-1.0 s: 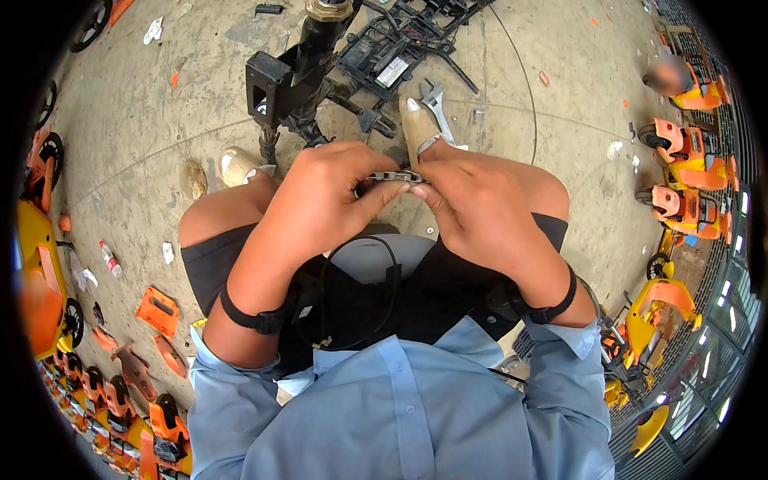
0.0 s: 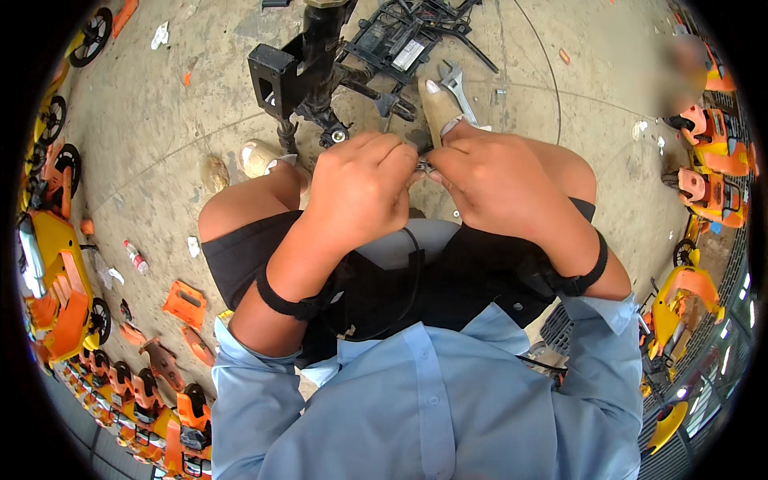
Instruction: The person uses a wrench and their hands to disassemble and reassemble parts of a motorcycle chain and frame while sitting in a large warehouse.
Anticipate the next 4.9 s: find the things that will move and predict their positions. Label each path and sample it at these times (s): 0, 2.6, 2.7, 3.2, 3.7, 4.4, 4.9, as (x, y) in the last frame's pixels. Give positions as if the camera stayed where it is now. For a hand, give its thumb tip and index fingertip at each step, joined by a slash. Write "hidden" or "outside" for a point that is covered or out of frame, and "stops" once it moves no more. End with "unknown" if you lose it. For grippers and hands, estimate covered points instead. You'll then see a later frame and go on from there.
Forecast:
metal drive chain: (422, 166) hidden hidden hidden (377, 149) (404, 134) (409, 105)
left hand: (405, 173)/(405, 166) (362, 126)/(349, 104) (363, 127)/(351, 108) (367, 148)/(358, 132) (388, 153)/(379, 136) (407, 141)/(408, 126) (409, 116)/(404, 95)

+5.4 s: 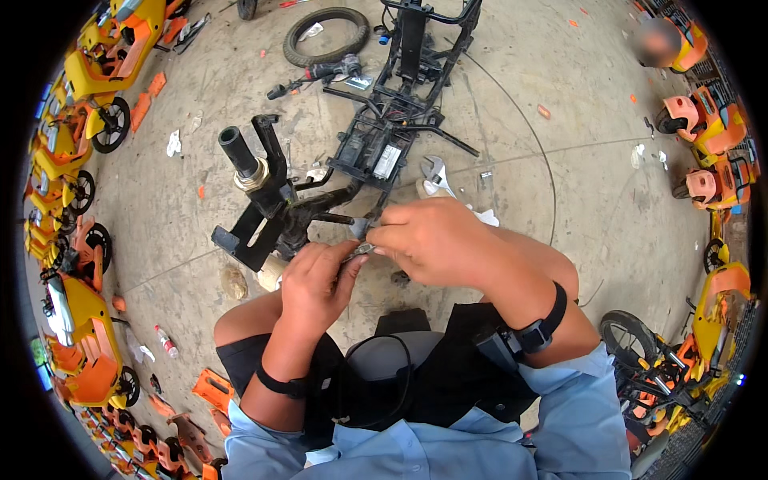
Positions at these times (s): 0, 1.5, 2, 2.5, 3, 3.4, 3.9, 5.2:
metal drive chain: (362, 248) (345, 258) (351, 257) (353, 260) (356, 247) (354, 255) (369, 268) (365, 227)
black adjustable wrench: (400, 277) (412, 266) (412, 267) (409, 271) (415, 216) (524, 7) (470, 176) (420, 162)
left hand: (359, 258)/(353, 245) (341, 276)/(331, 280) (341, 276)/(336, 270) (348, 278)/(340, 273) (361, 265)/(350, 264) (363, 261)/(351, 251) (385, 276)/(377, 259) (365, 244)/(358, 228)
right hand: (388, 253)/(381, 243) (416, 266)/(421, 271) (412, 262)/(422, 268) (411, 256)/(415, 261) (412, 197)/(419, 198) (527, 55)/(515, 36) (442, 146)/(441, 157) (402, 221)/(377, 213)

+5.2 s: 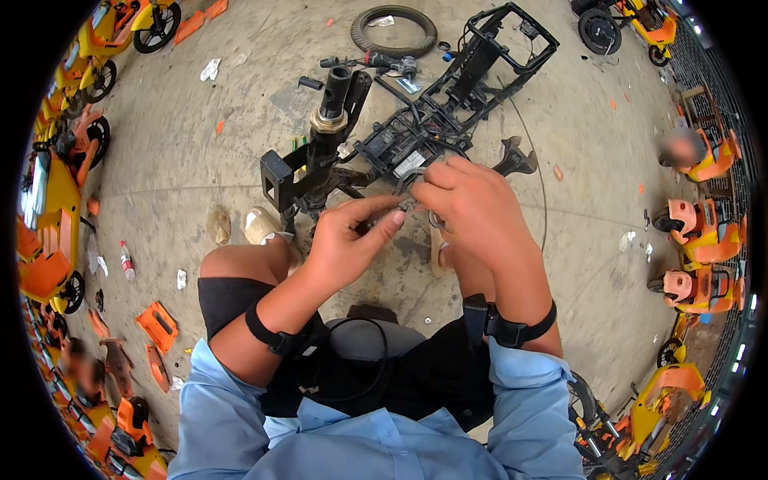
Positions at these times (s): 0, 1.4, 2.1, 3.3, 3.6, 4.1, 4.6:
metal drive chain: (406, 206) (381, 211) stops
black adjustable wrench: (504, 166) (436, 188) (433, 180) (395, 197) (396, 196) (419, 165) (408, 191)
left hand: (400, 221)/(394, 206) (378, 216)/(370, 213) (374, 218)/(370, 209) (373, 216)/(369, 208) (373, 217)/(366, 206) (375, 218)/(373, 209) (378, 214)/(374, 208)
right hand: (441, 212)/(426, 197) (393, 210)/(392, 205) (399, 202)/(391, 201) (385, 207)/(386, 198) (386, 205)/(387, 198) (403, 163)/(406, 161) (424, 185)/(420, 184)

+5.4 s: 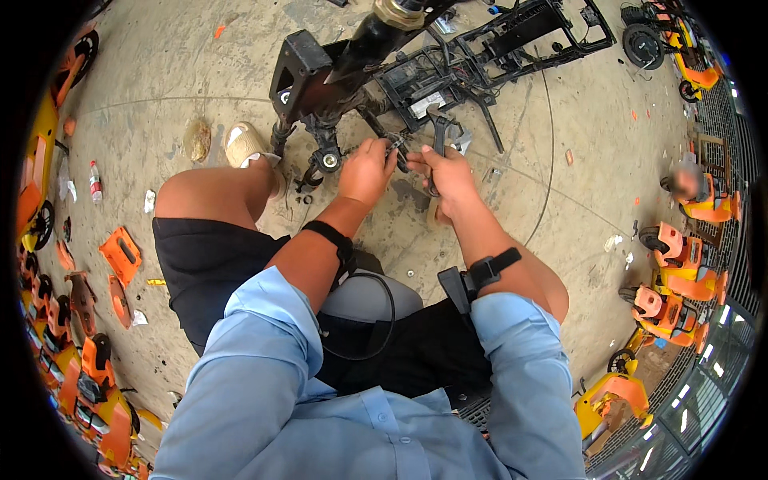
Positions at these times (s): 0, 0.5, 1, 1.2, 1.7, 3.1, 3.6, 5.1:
metal drive chain: (397, 151) (400, 156) (397, 154) (396, 153) (402, 154) (445, 120) (418, 133) (394, 140)
black adjustable wrench: (438, 144) (430, 140) (432, 141) (429, 140) (432, 138) (454, 88) (435, 111) (411, 109)
left hand: (396, 151)/(387, 144) (401, 164)/(399, 151) (399, 160)/(396, 149) (399, 159)/(396, 147) (404, 160)/(396, 149) (438, 122)/(425, 109) (409, 138)/(404, 143) (381, 149)/(382, 159)
right hand: (426, 144)/(421, 153) (409, 143)/(414, 146) (408, 142)/(417, 144) (406, 142)/(415, 143) (412, 152)/(420, 145) (475, 122)/(478, 106) (433, 132)/(442, 119) (410, 129)/(424, 118)

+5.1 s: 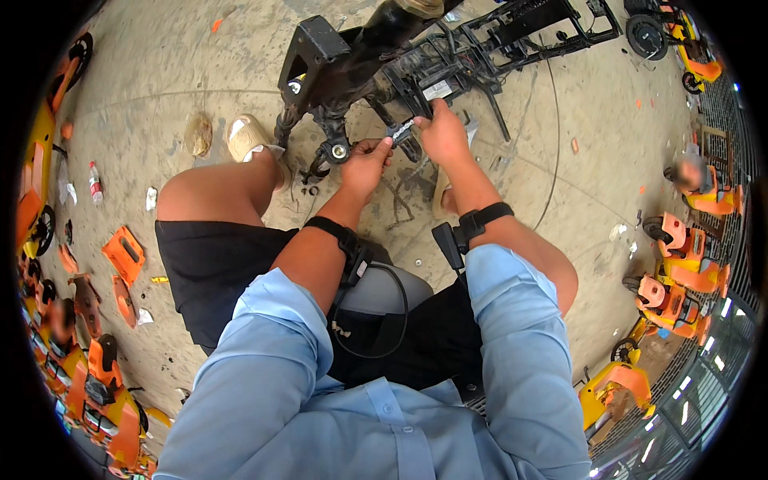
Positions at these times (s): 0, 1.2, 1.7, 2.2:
metal drive chain: (402, 130) (400, 133) (410, 149) (418, 140)
black adjustable wrench: (419, 98) (414, 98) (428, 106) (445, 112)
left hand: (389, 138)/(390, 148) (385, 137)/(387, 143) (393, 144)/(392, 147) (412, 150)/(417, 141)
right hand: (418, 118)/(432, 107) (413, 116)/(425, 104) (417, 118)/(417, 114) (435, 120)/(432, 112)

